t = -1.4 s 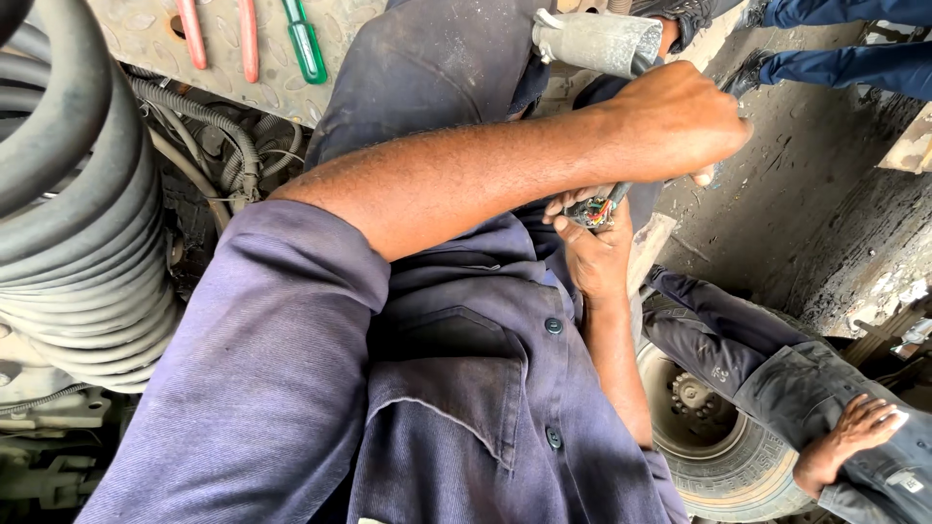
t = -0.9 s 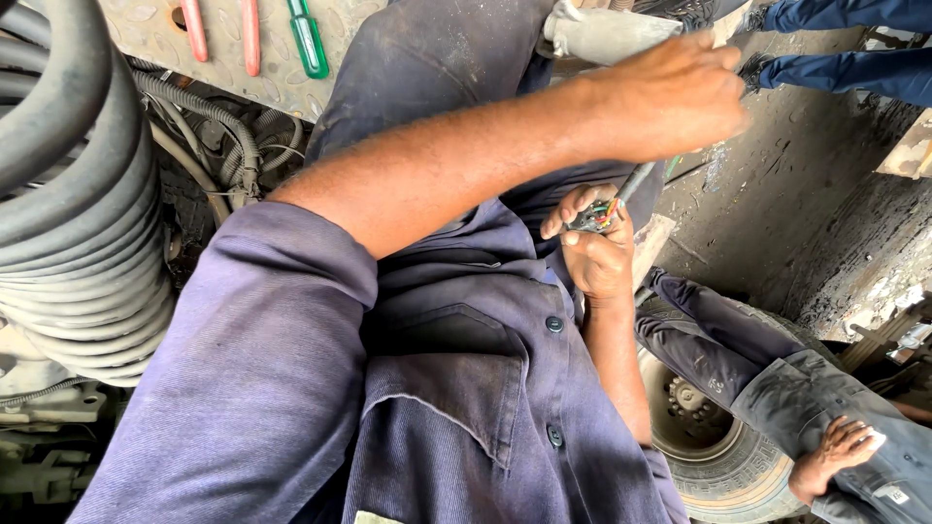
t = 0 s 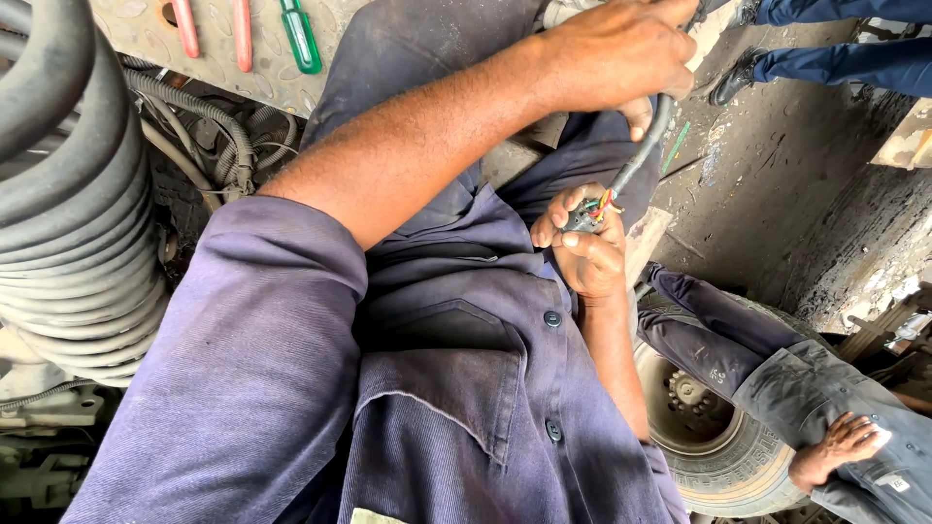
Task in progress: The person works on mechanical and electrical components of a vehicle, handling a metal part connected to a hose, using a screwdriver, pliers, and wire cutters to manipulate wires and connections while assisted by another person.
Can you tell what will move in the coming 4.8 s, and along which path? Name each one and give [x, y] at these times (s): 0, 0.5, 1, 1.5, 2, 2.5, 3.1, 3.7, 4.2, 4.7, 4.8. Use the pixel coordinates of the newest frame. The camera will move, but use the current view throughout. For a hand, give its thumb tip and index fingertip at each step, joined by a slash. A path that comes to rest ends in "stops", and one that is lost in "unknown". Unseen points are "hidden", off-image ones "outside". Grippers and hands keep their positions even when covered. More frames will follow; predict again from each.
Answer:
grey coiled cable with wired connector: [651, 138] [639, 136] [639, 124] [627, 124] [624, 124] [624, 153] [554, 211] [614, 269] [652, 328] [718, 273] [733, 286]
silver metal plug housing: [561, 15] [556, 17] hidden hidden hidden [598, 102] [520, 164] [588, 216] [609, 266] [676, 228] [690, 242]
left hand: [635, 135]/[663, 90] [626, 125]/[649, 80] [624, 103]/[648, 69] [616, 104]/[647, 60] [609, 108]/[639, 62] [593, 97]/[602, 26] [601, 102]/[625, 74] [587, 115]/[573, 66] [563, 50]/[575, 11] [637, 255]/[714, 191] [631, 273]/[704, 233]
right hand: [569, 240]/[574, 205] [591, 197]/[570, 183] [581, 214]/[580, 186] [553, 211]/[588, 187] [608, 210]/[585, 175] [608, 184]/[590, 180] [555, 238]/[572, 227] [622, 300]/[651, 299] [665, 373]/[690, 370] [732, 325]/[701, 331] [746, 341]/[711, 342]

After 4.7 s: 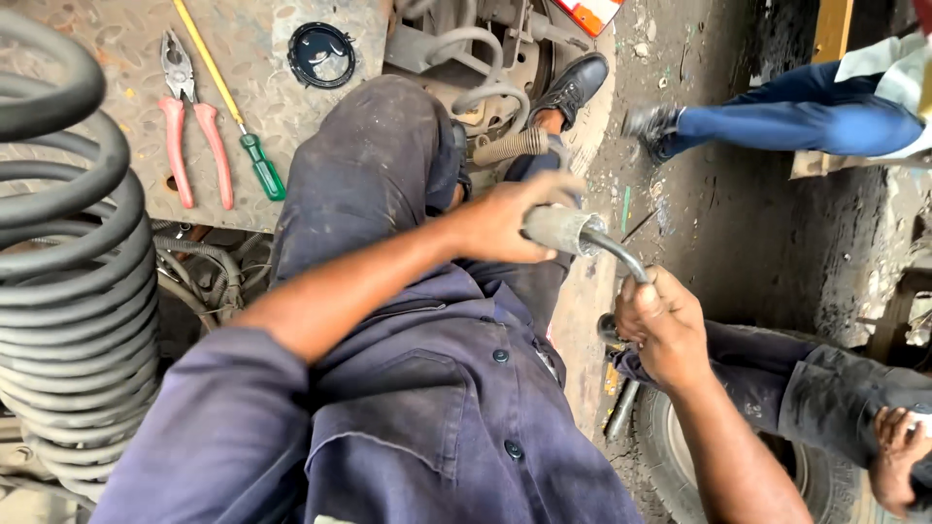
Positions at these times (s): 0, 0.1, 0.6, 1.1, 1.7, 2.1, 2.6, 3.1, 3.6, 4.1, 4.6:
grey coiled cable with wired connector: [619, 253] [636, 260] [734, 365] [811, 455] [608, 278] [568, 250] [538, 267] [541, 280] [527, 266] [509, 246] [516, 191]
silver metal plug housing: [562, 229] [578, 235] [686, 296] [767, 358] [548, 205] [505, 196] [489, 220] [487, 239] [494, 206] [477, 160] [462, 159]
left hand: [550, 260]/[584, 193] [553, 277]/[593, 226] [652, 262]/[664, 243] [800, 259]/[849, 253] [485, 51]/[488, 38] [465, 104]/[456, 83] [454, 139]/[459, 125] [461, 256]/[515, 201] [491, 187]/[495, 180] [464, 133]/[478, 135] [425, 145]/[473, 101]
right hand: [649, 292]/[635, 307] [665, 300]/[647, 314] [782, 439]/[816, 417] [829, 495]/[869, 465] [671, 343]/[682, 308] [611, 283]/[612, 255] [576, 304]/[576, 279] [580, 308]/[577, 287] [558, 313]/[560, 283] [558, 303]/[557, 275] [552, 238]/[543, 219]

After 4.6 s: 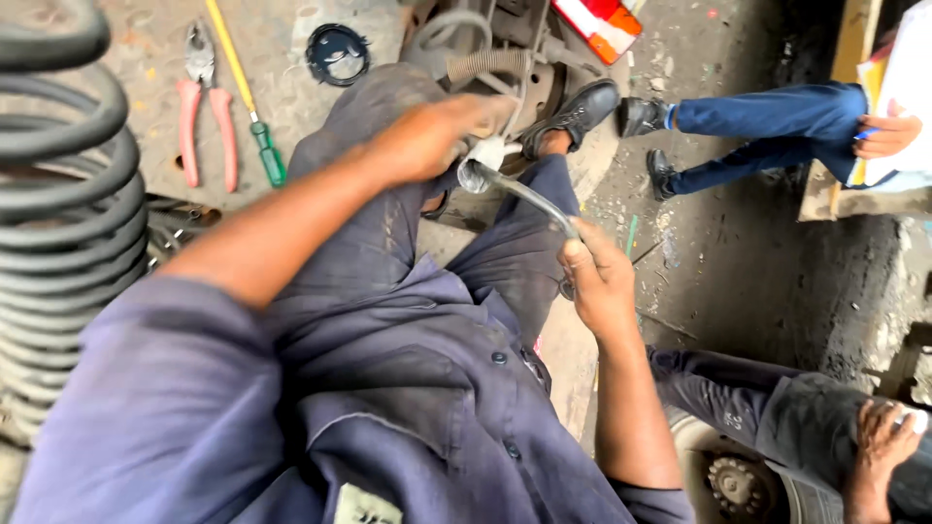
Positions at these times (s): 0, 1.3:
grey coiled cable with wired connector: [532, 196] [514, 129]
silver metal plug housing: [482, 162] [517, 38]
left hand: [447, 144]/[499, 107] [537, 33]/[528, 18]
right hand: [563, 244]/[555, 226] [513, 172]/[521, 177]

